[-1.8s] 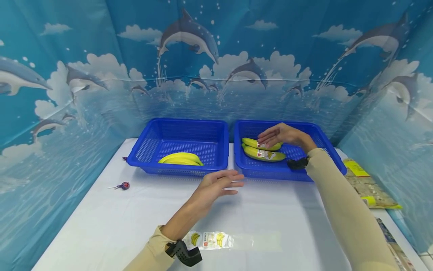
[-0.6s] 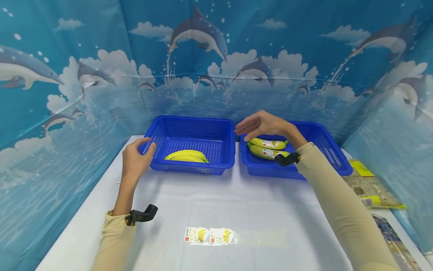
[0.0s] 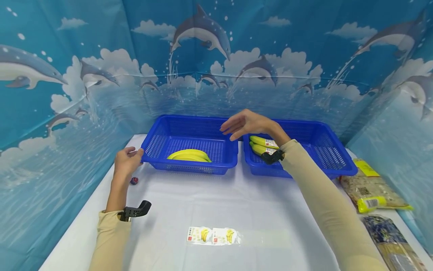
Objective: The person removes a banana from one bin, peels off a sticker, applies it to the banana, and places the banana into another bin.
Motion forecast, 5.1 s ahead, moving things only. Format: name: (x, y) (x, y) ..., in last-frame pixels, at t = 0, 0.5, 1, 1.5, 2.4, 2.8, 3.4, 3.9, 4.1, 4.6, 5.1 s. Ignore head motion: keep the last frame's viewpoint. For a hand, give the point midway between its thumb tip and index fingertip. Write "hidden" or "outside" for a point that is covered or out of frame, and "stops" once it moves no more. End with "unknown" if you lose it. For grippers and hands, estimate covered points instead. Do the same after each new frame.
yellow banana: (189, 152) (189, 152) (189, 152) (188, 145) (190, 145) (189, 144) (190, 145) (194, 137) (195, 129) (206, 122) (233, 145)
right hand: (232, 133) (219, 133) (203, 142) (197, 145) (203, 137) (204, 142) (206, 143) (208, 133) (210, 126) (225, 119) (254, 143)

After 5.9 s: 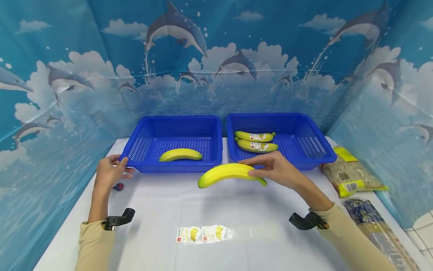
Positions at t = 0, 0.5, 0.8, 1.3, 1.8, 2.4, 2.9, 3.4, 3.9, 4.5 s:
yellow banana: (231, 171) (230, 181) (229, 184) (230, 187) stops
banana label sticker: (214, 233) (214, 233) (214, 233) (214, 233) (214, 233) (214, 233) (214, 233) (213, 231) (221, 228) (234, 222)
sticker backing strip: (227, 233) (227, 233) (227, 233) (227, 233) (227, 233) (227, 233) (227, 230) (227, 230) (233, 227) (246, 221)
left hand: (130, 157) (130, 157) (129, 159) (149, 171) (199, 208) (202, 233) (201, 233) (202, 230) (214, 230) (228, 224)
right hand: (251, 168) (250, 179) (248, 182) (247, 185) (248, 186) (249, 186) (249, 187) (249, 187) (249, 188) (253, 180)

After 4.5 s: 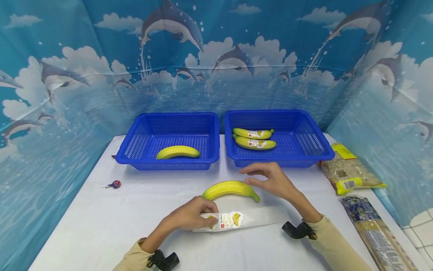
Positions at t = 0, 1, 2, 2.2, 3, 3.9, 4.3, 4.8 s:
banana label sticker: (231, 220) (238, 217) (240, 217) (240, 217) (241, 220) (240, 216) (242, 213) (243, 214)
sticker backing strip: (243, 219) (249, 217) (251, 216) (251, 216) (252, 218) (247, 223) (244, 227) (244, 228)
left hand: (224, 222) (234, 218) (236, 218) (236, 219) (236, 219) (232, 221) stops
right hand: (250, 178) (236, 216) (240, 217) (240, 217) (242, 218) (245, 211) (244, 207) (243, 205)

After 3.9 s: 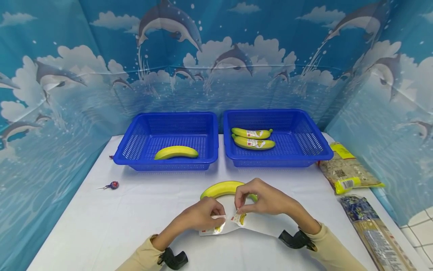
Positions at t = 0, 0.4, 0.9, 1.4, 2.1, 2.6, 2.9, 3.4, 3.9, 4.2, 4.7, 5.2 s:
banana label sticker: (239, 218) (241, 214) (242, 215) (240, 216) (230, 194) (231, 186) (230, 186) stops
left hand: (231, 221) (229, 224) (230, 223) (240, 207) (228, 190) (226, 186) (225, 186) (224, 185) (224, 186) (223, 186) (223, 184) (228, 186)
right hand: (244, 212) (244, 208) (242, 206) (240, 206) (241, 188) (239, 179) (238, 179) (237, 178) (238, 178) (237, 179) (235, 183) (234, 187)

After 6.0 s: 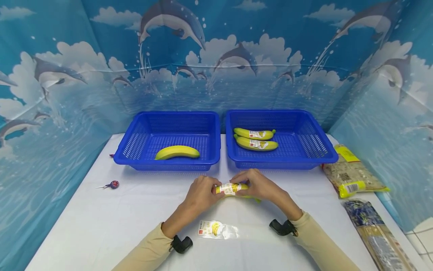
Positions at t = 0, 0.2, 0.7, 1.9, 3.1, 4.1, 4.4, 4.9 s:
yellow banana: (231, 189) (231, 189) (230, 190) (235, 188) (243, 182) (254, 167) (260, 155) (263, 140)
banana label sticker: (231, 189) (231, 189) (230, 190) (235, 187) (242, 182) (255, 166) (261, 154) (264, 138)
left hand: (229, 190) (229, 190) (226, 194) (231, 191) (236, 183) (245, 171) (243, 175) (244, 175)
right hand: (240, 190) (241, 190) (242, 191) (238, 188) (252, 169) (257, 158) (263, 147) (266, 133)

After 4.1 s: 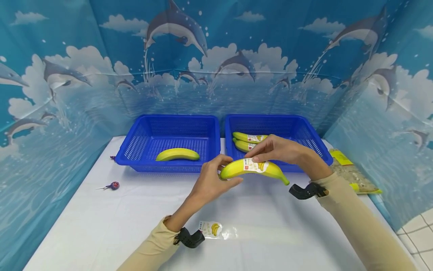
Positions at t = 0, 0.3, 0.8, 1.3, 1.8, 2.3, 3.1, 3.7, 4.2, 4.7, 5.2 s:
yellow banana: (254, 166) (259, 156) (261, 142) (261, 144) (260, 145) (261, 152) (262, 157) (263, 157) (263, 157) (263, 157) hidden
banana label sticker: (255, 165) (261, 155) (263, 140) (264, 141) (263, 144) (264, 151) (263, 157) (263, 157) (263, 157) (263, 157) hidden
left hand: (245, 171) (243, 175) (243, 176) (242, 171) (240, 167) (240, 168) (243, 170) (242, 171) (233, 171) (212, 156) (198, 153)
right hand: (256, 159) (261, 149) (264, 136) (266, 138) (265, 140) (266, 148) (267, 152) (273, 148) (272, 142) (265, 147) (249, 151)

